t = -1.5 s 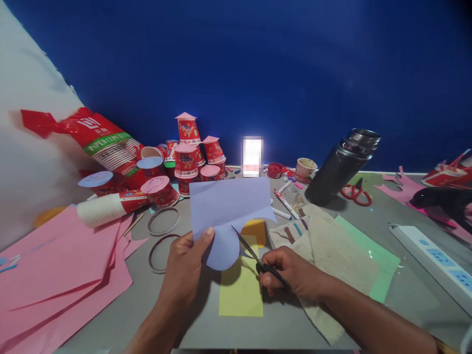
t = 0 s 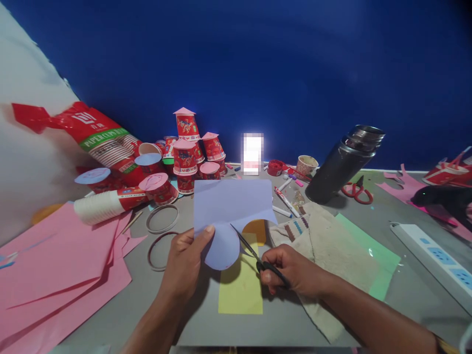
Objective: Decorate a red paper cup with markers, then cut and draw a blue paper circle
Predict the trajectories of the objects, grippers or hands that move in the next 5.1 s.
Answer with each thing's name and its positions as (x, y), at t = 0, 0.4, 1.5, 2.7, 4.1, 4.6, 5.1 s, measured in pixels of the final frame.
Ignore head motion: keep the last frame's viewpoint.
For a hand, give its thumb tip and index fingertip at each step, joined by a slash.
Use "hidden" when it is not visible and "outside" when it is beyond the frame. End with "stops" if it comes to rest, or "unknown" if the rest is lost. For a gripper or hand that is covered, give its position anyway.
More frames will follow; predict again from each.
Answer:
blue paper sheet: (232, 206) (233, 205) (238, 212) (233, 216) (238, 223) (251, 212) (249, 212)
blue paper circle: (221, 247) (221, 246) (220, 252) (219, 256) (215, 260) (223, 240) (220, 238)
left hand: (218, 226)/(220, 234) (217, 226)/(220, 235) (219, 227)/(218, 242) (220, 231)/(218, 247) (226, 233)/(222, 250) (237, 220)/(230, 233) (233, 217)/(228, 234)
right hand: (255, 283)/(270, 282) (256, 283)/(270, 283) (257, 288)/(270, 286) (258, 292)/(269, 289) (259, 292)/(269, 291) (260, 278)/(271, 279) (257, 275)/(270, 278)

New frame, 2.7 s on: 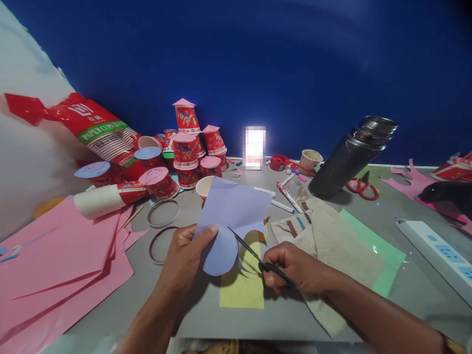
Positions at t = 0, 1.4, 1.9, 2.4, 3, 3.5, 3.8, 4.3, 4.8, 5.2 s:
black scissors: (262, 264) (263, 265) (264, 253) stops
blue paper sheet: (235, 211) (239, 218) (253, 208) (250, 207) (249, 208) (248, 210) (249, 213) (253, 217) stops
blue paper circle: (220, 252) (216, 255) (224, 235) (221, 234) (223, 230) (223, 233) (223, 237) (221, 237) (223, 230) (224, 232)
left hand: (221, 226)/(219, 242) (227, 228)/(223, 245) (239, 216)/(232, 229) (234, 212)/(230, 229) (233, 214)/(226, 224) (233, 212)/(225, 228) stops
right hand: (260, 288)/(271, 285) (261, 288)/(271, 286) (261, 274)/(273, 274) (259, 271)/(271, 274) (260, 266)/(272, 272) (258, 273)/(272, 273) (257, 273)/(271, 275) (256, 275)/(271, 276) (258, 270)/(270, 273) (259, 271)/(270, 273)

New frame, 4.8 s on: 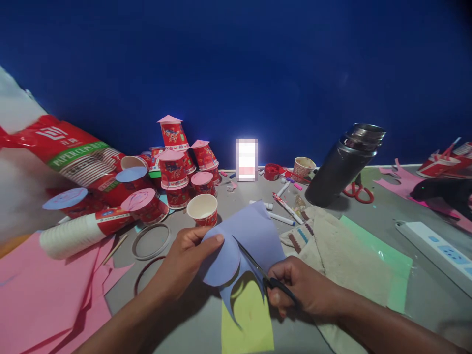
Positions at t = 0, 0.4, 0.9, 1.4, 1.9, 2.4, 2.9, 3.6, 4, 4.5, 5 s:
black scissors: (267, 280) (266, 281) (266, 283) (266, 284) (267, 284) (263, 271) (258, 273) (260, 275) stops
blue paper sheet: (254, 239) (255, 243) (254, 253) (254, 254) (254, 254) (254, 240) (250, 239) (248, 252) (249, 257) stops
blue paper circle: (221, 260) (221, 262) (217, 265) (216, 268) (219, 265) (221, 246) (221, 249) (218, 256) (217, 260) stops
left hand: (229, 236)/(222, 251) (231, 238)/(221, 255) (230, 242)/(223, 255) (232, 245)/(225, 261) (235, 250)/(230, 260) (230, 237)/(227, 246) (226, 229)/(222, 242) (234, 238)/(227, 246) (235, 243)/(229, 252) stops
right hand: (264, 308)/(277, 304) (265, 309)/(277, 303) (264, 314)/(279, 307) (266, 315)/(279, 311) (266, 310)/(279, 307) (262, 289)/(273, 301) (260, 291)/(265, 299) (262, 290)/(267, 299) (261, 294)/(266, 302) (260, 296)/(266, 303) (256, 299)/(267, 301)

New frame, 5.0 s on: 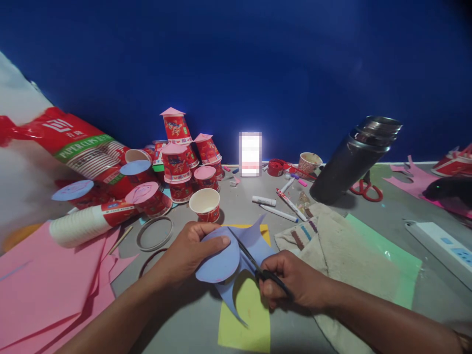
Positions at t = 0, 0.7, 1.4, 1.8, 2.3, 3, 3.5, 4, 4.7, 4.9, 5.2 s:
black scissors: (259, 272) (258, 276) (258, 279) (258, 279) (257, 278) (258, 278) (256, 281) (256, 281) (256, 283) (258, 282) (268, 263)
blue paper sheet: (251, 254) (247, 259) (245, 264) (244, 262) (243, 260) (243, 258) (242, 260) (241, 260) (239, 261) (241, 261) (260, 288)
blue paper circle: (218, 256) (212, 260) (207, 262) (205, 260) (208, 261) (209, 262) (208, 269) (206, 267) (204, 274) (203, 279) (220, 258)
left hand: (238, 240)/(233, 249) (234, 245)/(228, 254) (230, 245)/(225, 253) (228, 245)/(222, 249) (231, 246)/(224, 252) (232, 247)/(224, 254) (230, 253)/(221, 262) (227, 252)/(219, 259) (226, 260)/(216, 270) (226, 265)/(215, 275) (230, 236)/(224, 253)
right hand: (257, 294)/(268, 296) (255, 298)/(269, 300) (254, 305)/(271, 301) (254, 302)/(272, 302) (254, 300)/(271, 300) (254, 303)/(272, 300) (254, 305)/(271, 304) (254, 305)/(272, 303) (250, 315)/(270, 307) (253, 309)/(272, 302) (266, 286)/(268, 289)

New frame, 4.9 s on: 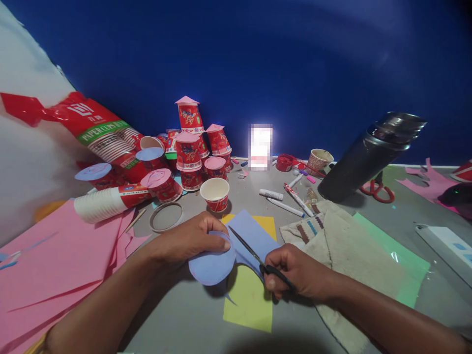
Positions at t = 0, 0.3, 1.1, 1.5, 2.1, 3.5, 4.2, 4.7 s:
black scissors: (263, 266) (277, 252) (281, 235) (280, 227) (279, 227) (300, 248) stops
blue paper sheet: (251, 244) (269, 265) stops
blue paper circle: (212, 259) (229, 242) (240, 221) (239, 221) (258, 242) (270, 236) (276, 227) (269, 215)
left hand: (235, 248)/(223, 257) (239, 223)/(232, 238) (228, 202)/(238, 208) (238, 214)/(242, 219) (266, 230)/(265, 232) (275, 231)/(265, 236) (266, 235)/(267, 211) (268, 233)/(269, 212)
right hand: (259, 289)/(275, 287) (272, 270)/(272, 274) (264, 240)/(286, 245) (273, 235)/(289, 243) (276, 236)/(279, 229) (279, 225)/(284, 231) (283, 216)/(294, 227) (282, 236)/(274, 205)

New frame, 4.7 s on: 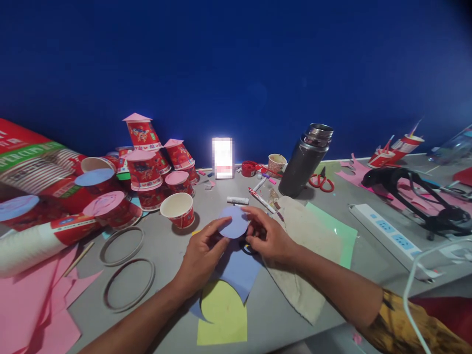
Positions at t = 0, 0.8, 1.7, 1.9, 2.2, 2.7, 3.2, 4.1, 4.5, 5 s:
blue paper circle: (234, 222) (236, 230) (238, 237) (237, 242) (238, 243) (240, 241) (241, 237) (241, 245) (241, 246) (236, 241)
left hand: (233, 240)/(233, 220) (234, 238)/(234, 233) (237, 240)/(231, 229) (239, 241)/(236, 240) (235, 237)/(232, 244) (237, 235)/(232, 246) (247, 245)/(241, 252) (242, 253)/(243, 258) (242, 253)/(242, 259) (238, 247)/(235, 254)
right hand: (247, 239)/(238, 212) (242, 234)/(247, 240) (243, 238)/(243, 227) (241, 242)/(240, 230) (237, 249)/(239, 238) (239, 248)/(250, 250) (240, 246)/(245, 247) (247, 253)/(238, 241) (250, 252)/(240, 241) (248, 245)/(242, 231)

